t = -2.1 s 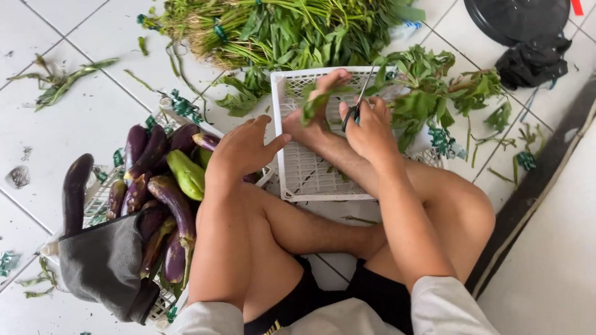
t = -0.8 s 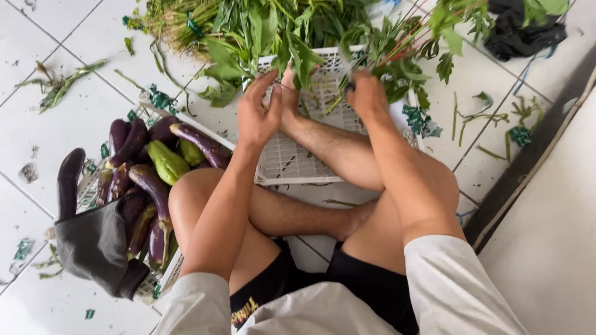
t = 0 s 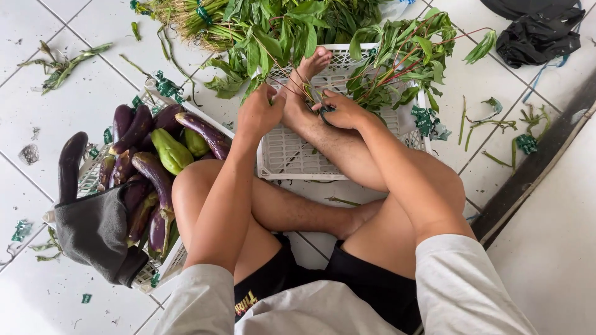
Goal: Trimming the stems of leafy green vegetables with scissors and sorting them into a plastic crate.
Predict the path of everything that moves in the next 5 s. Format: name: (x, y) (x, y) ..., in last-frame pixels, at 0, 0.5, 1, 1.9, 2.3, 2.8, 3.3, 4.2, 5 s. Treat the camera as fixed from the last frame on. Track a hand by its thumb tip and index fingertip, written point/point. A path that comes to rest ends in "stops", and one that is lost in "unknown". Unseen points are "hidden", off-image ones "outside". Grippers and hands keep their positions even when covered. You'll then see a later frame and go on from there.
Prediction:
scissors with black and blue handles: (323, 106) (355, 74) (306, 97) (395, 85) (333, 93) (413, 48) (350, 95) outside (329, 42)
loose red-stemmed leafy greens: (402, 63) (402, 63) (402, 63) (402, 63) (402, 63) (383, 61) (391, 90) stops
broad-leaved green sprig: (279, 45) (282, 50) (282, 52) (426, 38) (419, 44) hidden hidden hidden hidden
large bunch of broad leafy greens: hidden hidden hidden hidden hidden hidden hidden outside (317, 27)
left hand: (281, 97)/(274, 96) (281, 103)/(275, 99) (278, 95)/(271, 96) (283, 98)/(275, 99) (286, 101)/(279, 99) (289, 96)/(278, 93) (288, 99)/(278, 94) (285, 110)/(272, 107) (279, 122)/(256, 114)
right hand: (318, 115)/(316, 109) (345, 83)/(344, 80) (308, 108)/(311, 105) (388, 85)/(393, 91) (321, 94)/(327, 101) (404, 30)/(391, 34) (358, 114)/(359, 112) outside (306, 71)/(286, 33)

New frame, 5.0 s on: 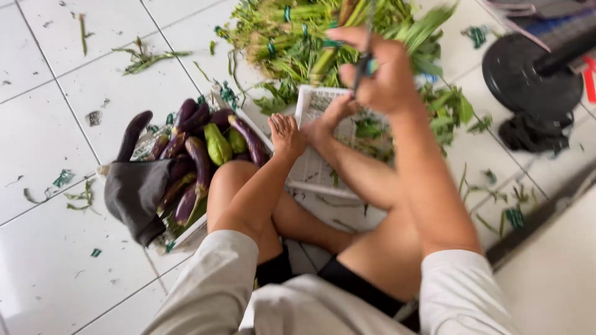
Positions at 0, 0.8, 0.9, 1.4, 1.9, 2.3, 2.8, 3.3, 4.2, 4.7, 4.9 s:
scissors with black and blue handles: (366, 56) (278, 258) (299, 247) (339, 244) (368, 224) (359, 213) (389, 174) (376, 171) (351, 182) stops
large bunch of broad leafy greens: (359, 42) (165, 162) (147, 167) (131, 163) (126, 161) (226, 126) (349, 86) (318, 97) (306, 101) stops
green printed tie band: hidden (224, 243) (210, 239) (196, 239) (186, 250) (242, 213) (341, 165) (340, 170) (328, 146) stops
left hand: (308, 134)/(288, 122) (214, 213)/(227, 201) (199, 209)/(210, 197) (172, 220)/(198, 189) (149, 218)/(191, 202) (244, 176)/(257, 172) (360, 131)/(360, 135) (342, 140)/(343, 134) (324, 118)/(329, 118) stops
right hand: (342, 76)/(333, 42) (249, 270)/(247, 237) (267, 259)/(269, 228) (315, 259)/(327, 238) (356, 228)/(369, 213) (346, 217)/(357, 204) (385, 176)/(384, 173) (369, 175)/(370, 166) (352, 197)/(354, 186) (352, 201)/(354, 189) (350, 201)/(353, 189)

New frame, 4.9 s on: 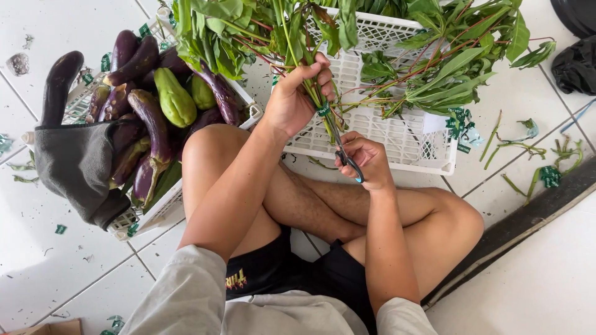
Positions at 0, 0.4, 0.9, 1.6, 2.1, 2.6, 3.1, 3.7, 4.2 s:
scissors with black and blue handles: (341, 149) (340, 153) (342, 152) (341, 152) (386, 137) (387, 144) (383, 139) (523, 187) (460, 162)
large bunch of broad leafy greens: (284, 35) (282, 39) (282, 39) (298, 39) (301, 44) (327, 57) (315, 60) (325, 55) (389, 129)
green printed tie band: (323, 110) (322, 112) (325, 112) (328, 118) (336, 121) (347, 138) hidden hidden hidden
left hand: (314, 68)/(322, 63) (310, 74)/(317, 69) (313, 74)/(321, 69) (324, 82)/(333, 76) (327, 83)/(337, 80) (347, 103)/(358, 100) (345, 107)/(353, 102) (340, 110)/(342, 95) (331, 135)/(311, 121)
right hand: (343, 173)/(345, 154) (343, 176)/(343, 155) (346, 174)/(346, 152) (333, 164)/(342, 150) (379, 151)/(385, 134) (357, 141)/(385, 142) (363, 129)/(382, 137) (506, 164)/(512, 177) (441, 164)/(450, 167)

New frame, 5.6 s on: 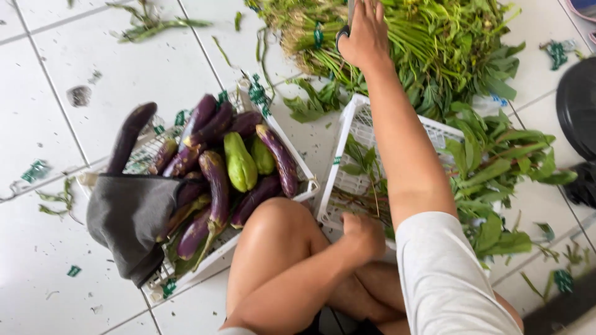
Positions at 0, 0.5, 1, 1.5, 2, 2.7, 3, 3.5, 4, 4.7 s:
scissors with black and blue handles: (348, 26) (332, 19) (415, 153) (418, 237) (405, 244) (412, 254) (410, 253) (406, 250) stops
bunch of thin green stalks with roots: (382, 42) (374, 24) (390, 118) (402, 198) (396, 172) (420, 183) (417, 175) (411, 173) (402, 167) (415, 179)
green printed tie band: hidden hidden hidden hidden (398, 210) (420, 215) (421, 206) (414, 205) (407, 200) (422, 212)
left hand: (380, 242)/(368, 232) (383, 241)/(374, 232) (387, 196)/(374, 198) (430, 228)/(394, 190) (396, 205)/(397, 171) (411, 216)/(431, 181) (417, 206)/(424, 175) (410, 201)/(414, 174) (399, 197)/(400, 170) (416, 210)/(418, 179)
right hand: (348, 32)/outside (347, 30)/(344, 26) (403, 149)/(403, 136) (400, 230)/(405, 218) (384, 242)/(402, 226) (401, 268)/(404, 250) (400, 265)/(399, 251) (398, 261)/(395, 250) (401, 262)/(395, 250) (399, 262)/(402, 250)

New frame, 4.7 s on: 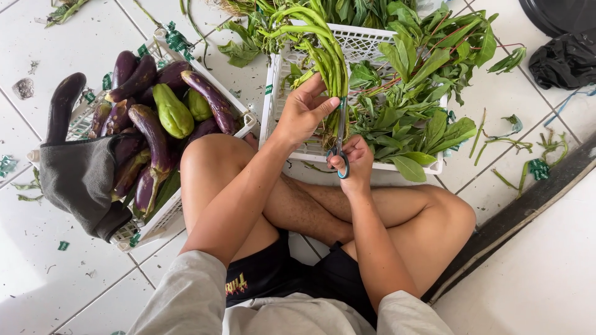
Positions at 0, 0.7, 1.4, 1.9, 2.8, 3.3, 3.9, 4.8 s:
scissors with black and blue handles: (340, 145) (380, 144) (373, 142) (348, 151) (333, 167) (325, 174) (343, 151) (371, 155)
bunch of thin green stalks with roots: (330, 70) (349, 86) (345, 84) (337, 86) (315, 88) (289, 91) (301, 97) (314, 102)
green printed tie band: (343, 101) (357, 124) (353, 122) (349, 123) hidden hidden (313, 117) (345, 133)
left hand: (336, 101)/(329, 67) (352, 123)/(347, 91) (354, 120)/(344, 91) (355, 111)/(336, 96) (336, 100)/(334, 102) (298, 80)/(304, 86) (307, 85)/(307, 97) (326, 105)/(316, 114)
right hand: (332, 158)/(342, 150) (356, 132)/(377, 144) (353, 125)/(368, 144) (341, 132)/(348, 151) (325, 149)/(332, 161) (314, 151)/(319, 164) (316, 155)/(333, 154) (362, 133)/(369, 155)

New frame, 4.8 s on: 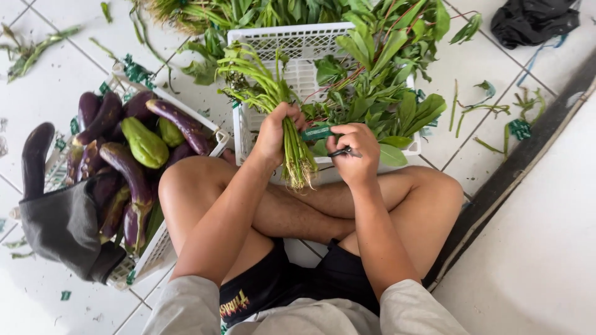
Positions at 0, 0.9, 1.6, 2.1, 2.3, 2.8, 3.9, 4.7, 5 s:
scissors with black and blue handles: (345, 151) (431, 133) (472, 114) (336, 154) (317, 156) (344, 117) (424, 102) (341, 110) (287, 6)
large bunch of broad leafy greens: (380, 112) (380, 112) (380, 112) (380, 112) (380, 112) (410, 104) (372, 107) stops
bunch of thin green stalks with roots: (279, 107) (288, 94) (337, 121) (342, 128) (342, 128) (347, 91) (345, 75) stops
left hand: (294, 108)/(286, 118) (299, 111)/(291, 131) (296, 136)/(286, 119) (307, 128)/(280, 115) (299, 121)/(279, 122) (301, 135)/(281, 132) (302, 137)/(283, 126) (295, 130)/(282, 136) (286, 115)/(270, 96)
right hand: (333, 131)/(343, 151) (420, 147)/(429, 144) (453, 114)/(464, 111) (322, 151)/(327, 152) (306, 164)/(317, 166) (333, 127)/(342, 125) (407, 105)/(417, 105) (321, 100)/(324, 101) (284, 15)/(276, 2)

